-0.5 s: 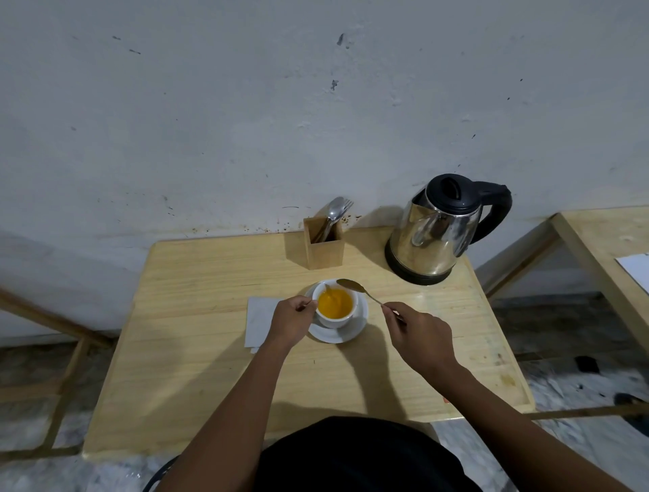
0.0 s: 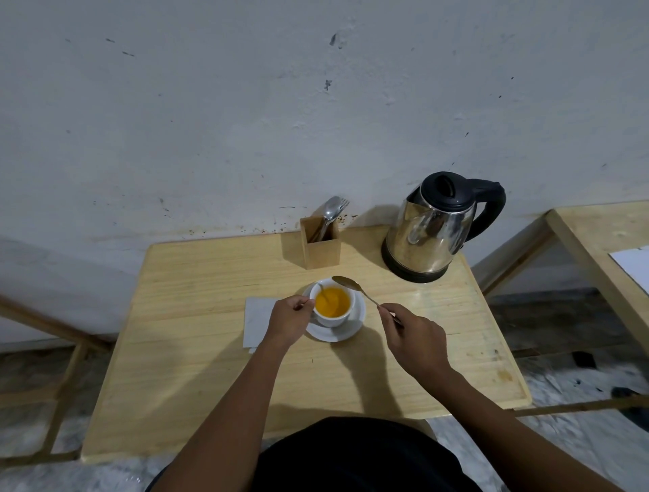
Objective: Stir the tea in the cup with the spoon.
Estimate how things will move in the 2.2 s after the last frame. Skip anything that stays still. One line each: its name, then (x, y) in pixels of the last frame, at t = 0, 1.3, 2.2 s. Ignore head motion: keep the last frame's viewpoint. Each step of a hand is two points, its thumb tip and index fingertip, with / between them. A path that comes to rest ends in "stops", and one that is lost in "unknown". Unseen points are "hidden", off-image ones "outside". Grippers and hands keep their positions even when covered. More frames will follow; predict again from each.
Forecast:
metal spoon: (370, 298) (382, 314) (382, 313)
right hand: (383, 312)/(382, 311) (390, 318)/(390, 330) (388, 317)/(387, 320)

